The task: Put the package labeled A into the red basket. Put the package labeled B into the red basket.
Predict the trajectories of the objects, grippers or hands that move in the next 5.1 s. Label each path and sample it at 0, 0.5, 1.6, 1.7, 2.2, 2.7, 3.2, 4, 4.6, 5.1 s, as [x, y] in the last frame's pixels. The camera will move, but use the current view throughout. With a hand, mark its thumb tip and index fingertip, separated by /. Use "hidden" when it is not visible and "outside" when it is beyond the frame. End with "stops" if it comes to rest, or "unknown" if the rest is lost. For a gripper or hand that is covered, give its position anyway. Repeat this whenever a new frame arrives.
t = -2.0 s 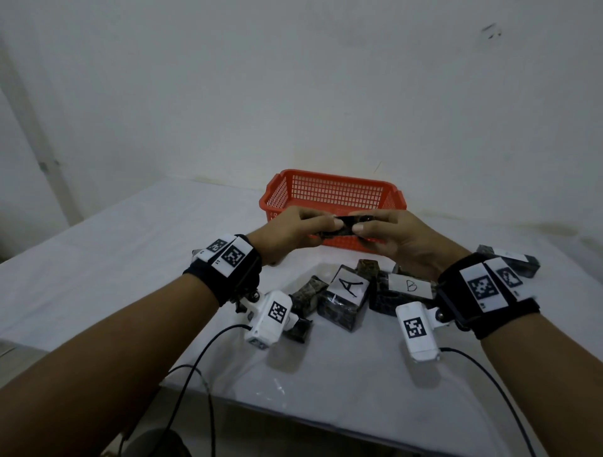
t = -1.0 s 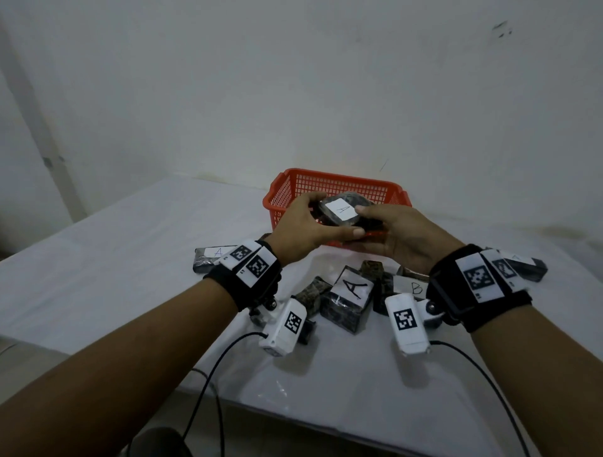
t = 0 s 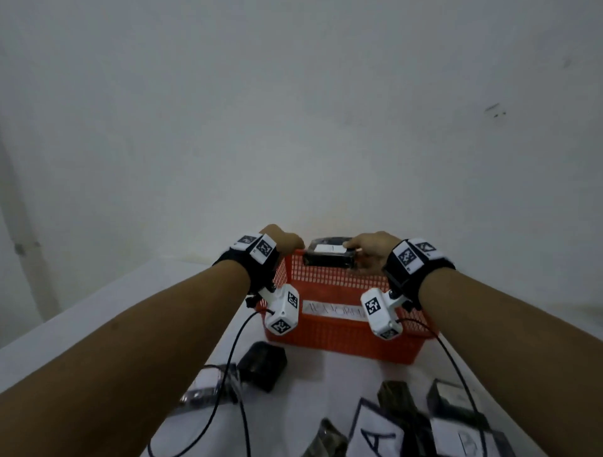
small dark wrapped package labeled A: [330, 253] [311, 265] [304, 284] stops
small square black package labeled B: [262, 366] [262, 366] [262, 366] [262, 366] [262, 366] [262, 366] [262, 366] [267, 354] [320, 333] [347, 338]
left hand: [303, 245]/[292, 249] [287, 268]/[274, 265] [277, 274]/[273, 276] [285, 268]/[275, 268] [296, 220]/[286, 210] [276, 298]/[268, 266] [240, 379]/[240, 316] [260, 385]/[261, 345] [309, 351]/[313, 317] [338, 355]/[340, 320]
right hand: [340, 247]/[348, 251] [321, 261]/[327, 264] [305, 282]/[321, 282] [312, 273]/[322, 276] [325, 243]/[341, 231] [286, 320]/[308, 284] [238, 409]/[272, 348] [274, 381]/[273, 362] [319, 350]/[326, 314] [353, 352]/[350, 324]

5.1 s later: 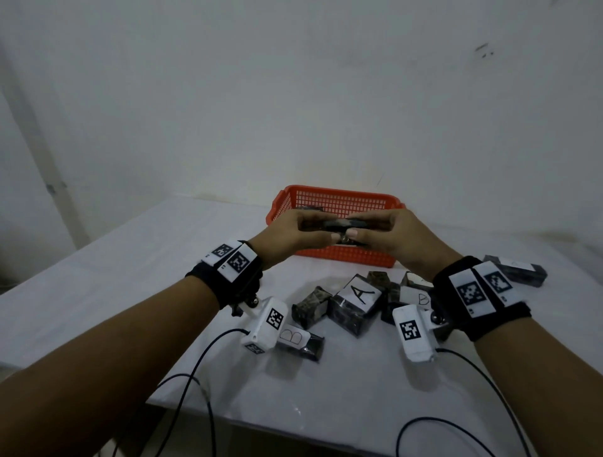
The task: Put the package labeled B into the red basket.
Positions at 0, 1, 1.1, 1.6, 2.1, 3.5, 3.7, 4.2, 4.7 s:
small square black package labeled B: [343, 231] [347, 245] [346, 242] [353, 252] [355, 248] [351, 254] [351, 255] [351, 251] [354, 262]
left hand: [336, 237]/[338, 219] [341, 260]/[343, 232] [340, 261]/[342, 227] [344, 244]/[347, 231] [346, 245]/[349, 229] [343, 262]/[346, 242] [342, 263]/[345, 240] [345, 271]/[342, 233] [342, 253]/[345, 243]
right hand: [346, 233]/[345, 220] [360, 259]/[358, 231] [357, 259]/[354, 232] [353, 245]/[351, 238] [361, 256]/[359, 235] [359, 263]/[357, 239] [359, 269]/[356, 237] [355, 248]/[349, 241] [357, 250]/[352, 247]

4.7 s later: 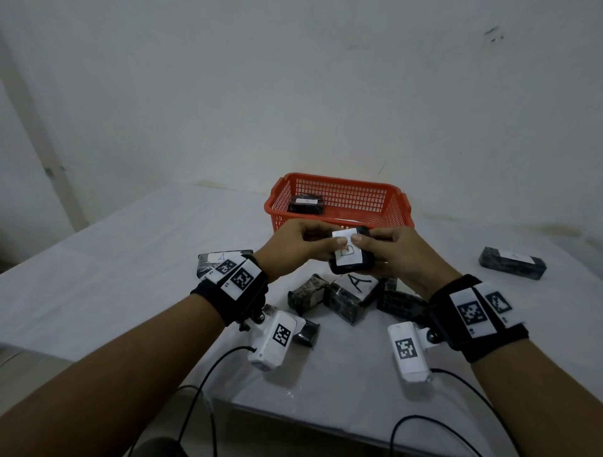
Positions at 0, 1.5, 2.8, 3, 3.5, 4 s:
right hand: [354, 237]/[349, 235] [359, 239]/[354, 231] [362, 238]/[353, 239] [362, 248]/[354, 235] [360, 256]/[357, 230] [354, 257]/[357, 231]

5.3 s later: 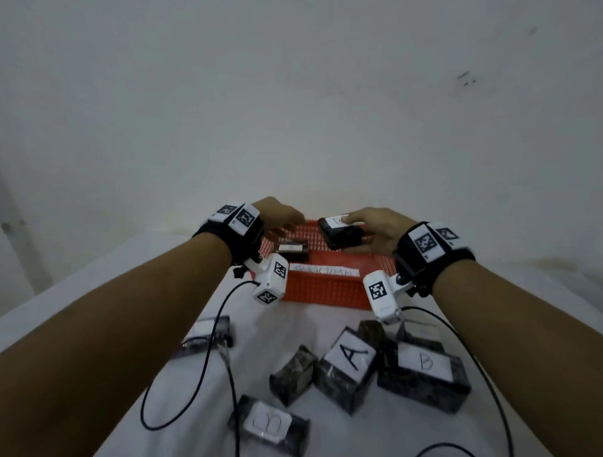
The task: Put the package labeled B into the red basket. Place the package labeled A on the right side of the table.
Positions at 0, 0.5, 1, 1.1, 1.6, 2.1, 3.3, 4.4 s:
small square black package labeled B: [340, 232] [329, 231] [323, 250] stops
long flat dark wrapped package labeled A: [204, 335] [204, 335] [204, 335] [204, 335] [204, 335] [204, 335] [204, 335] [253, 306]
right hand: [341, 224]/[341, 224] [329, 225]/[334, 225] [320, 242]/[333, 247] [319, 243]/[333, 248] [319, 247]/[332, 249] [335, 216]/[345, 218] [198, 343]/[230, 282] [254, 324]/[255, 288]

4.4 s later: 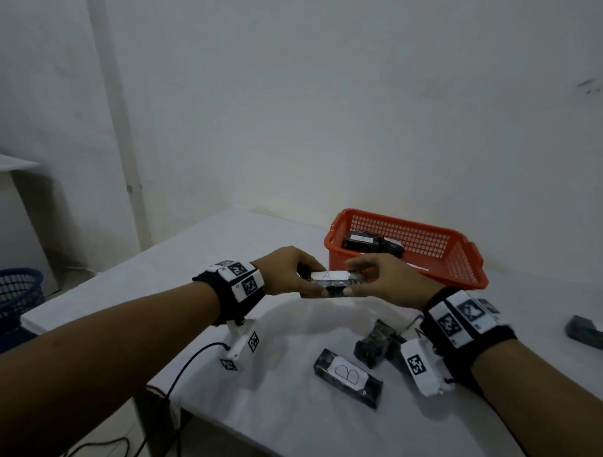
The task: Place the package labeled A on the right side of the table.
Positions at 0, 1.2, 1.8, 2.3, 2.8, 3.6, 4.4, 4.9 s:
long flat dark wrapped package labeled A: [334, 281] [425, 293] [421, 299] [422, 304] [428, 313] [432, 313] [438, 319] [433, 313]
left hand: [325, 290]/[328, 278] [426, 311]/[431, 284] [417, 321]/[424, 289] [424, 325]/[424, 290] [419, 307]/[423, 296] [424, 315]/[427, 295] [439, 329]/[438, 310] [429, 329]/[429, 294]
right hand: [343, 293]/[342, 264] [452, 313]/[444, 284] [443, 323]/[438, 288] [449, 314]/[439, 299] [449, 318]/[446, 302] [459, 333]/[457, 303] [464, 336]/[455, 315] [470, 343]/[459, 306]

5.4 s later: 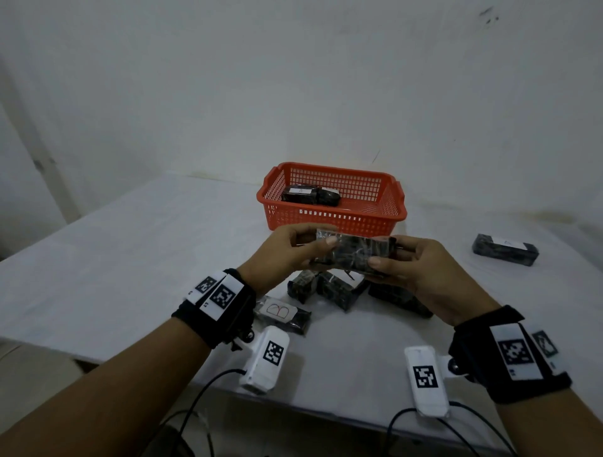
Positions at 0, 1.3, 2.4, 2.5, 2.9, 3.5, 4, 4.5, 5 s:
long flat dark wrapped package labeled A: [355, 252] [353, 249] [359, 257] [359, 261] [358, 259] [361, 270] [370, 255] [377, 264] [374, 258]
left hand: [336, 246]/[338, 232] [333, 262]/[335, 240] [354, 255]/[361, 248] [355, 258]/[361, 249] [358, 271]/[362, 247] [358, 250]/[351, 225] [364, 251]/[365, 226] [367, 252]/[374, 250] [367, 254]/[373, 249]
right hand: [371, 262]/[367, 245] [379, 233]/[367, 228] [369, 253]/[354, 245] [360, 266]/[355, 248] [368, 265]/[359, 239] [359, 267]/[359, 236] [378, 237]/[363, 243] [375, 245]/[358, 253] [377, 257]/[360, 247]

